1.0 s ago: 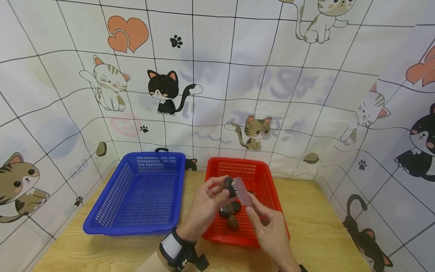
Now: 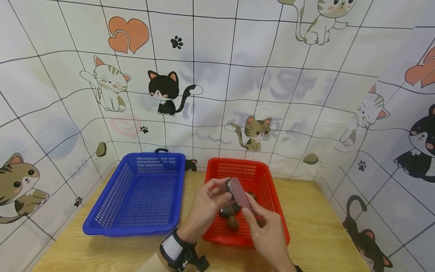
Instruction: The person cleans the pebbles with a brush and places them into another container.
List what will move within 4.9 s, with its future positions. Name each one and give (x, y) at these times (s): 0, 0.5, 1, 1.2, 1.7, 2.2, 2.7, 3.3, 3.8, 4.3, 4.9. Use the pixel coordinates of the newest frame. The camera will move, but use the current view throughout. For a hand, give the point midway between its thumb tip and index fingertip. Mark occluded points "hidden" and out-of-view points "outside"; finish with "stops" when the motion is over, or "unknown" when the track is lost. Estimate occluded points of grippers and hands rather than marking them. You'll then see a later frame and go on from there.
pink scrub brush: (239, 193) (245, 192) (244, 187) (247, 190) (247, 195) (248, 184) (261, 181) (261, 181) (262, 181) stops
black pebble: (228, 187) (234, 190) (236, 194) (236, 193) (234, 189) (237, 194) (238, 194) (241, 196) (228, 192) (203, 181) (174, 170)
left hand: (232, 187) (234, 188) (238, 191) (238, 190) (235, 187) (238, 191) (242, 193) (243, 194) (235, 195) (210, 183) (182, 174)
right hand: (245, 200) (250, 199) (250, 196) (253, 196) (252, 202) (253, 192) (266, 190) (268, 189) (269, 189) stops

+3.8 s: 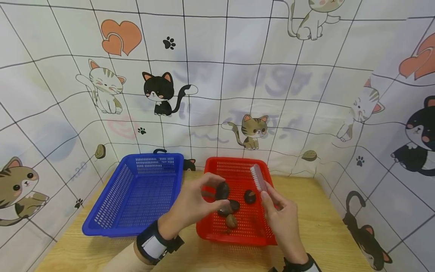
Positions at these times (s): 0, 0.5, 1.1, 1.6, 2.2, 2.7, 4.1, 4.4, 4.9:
pink scrub brush: (258, 179) (260, 178) (261, 178) (266, 176) (266, 177) (265, 177) (268, 175) stops
black pebble: (222, 191) (198, 181) (171, 170) (166, 176) (165, 186) (161, 189) stops
left hand: (230, 193) (206, 182) (179, 174) (170, 180) (166, 189) (172, 176) (240, 220) stops
right hand: (265, 187) (267, 187) (268, 186) (273, 185) (272, 185) (272, 185) (275, 185) stops

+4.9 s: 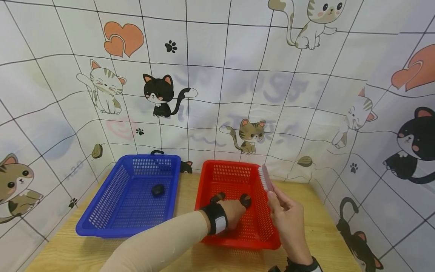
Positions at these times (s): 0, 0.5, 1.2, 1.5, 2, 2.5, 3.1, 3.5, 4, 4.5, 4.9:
pink scrub brush: (266, 178) (267, 178) (271, 178) (270, 178) (261, 181) (246, 186) (238, 190) stops
light brown pebble: hidden hidden hidden (227, 200) (228, 197) (226, 192) stops
left hand: (237, 224) (237, 227) (236, 216) (236, 206) (232, 193) (228, 189) stops
right hand: (273, 188) (273, 188) (277, 187) (276, 187) (269, 190) (254, 196) (244, 198) stops

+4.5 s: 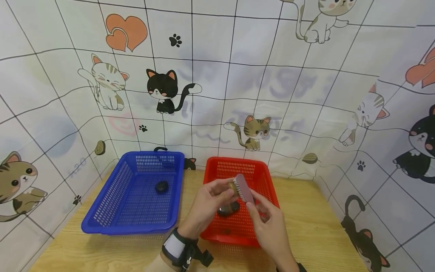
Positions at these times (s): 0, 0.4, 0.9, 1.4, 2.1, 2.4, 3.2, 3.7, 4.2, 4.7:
light brown pebble: (232, 186) (233, 187) (229, 183) (228, 182) (226, 180) (230, 182) (228, 181) (231, 183) (233, 185) (229, 182)
left hand: (236, 185) (237, 187) (234, 183) (232, 180) (231, 180) (232, 181) (230, 178) (234, 182) (236, 184) (230, 179)

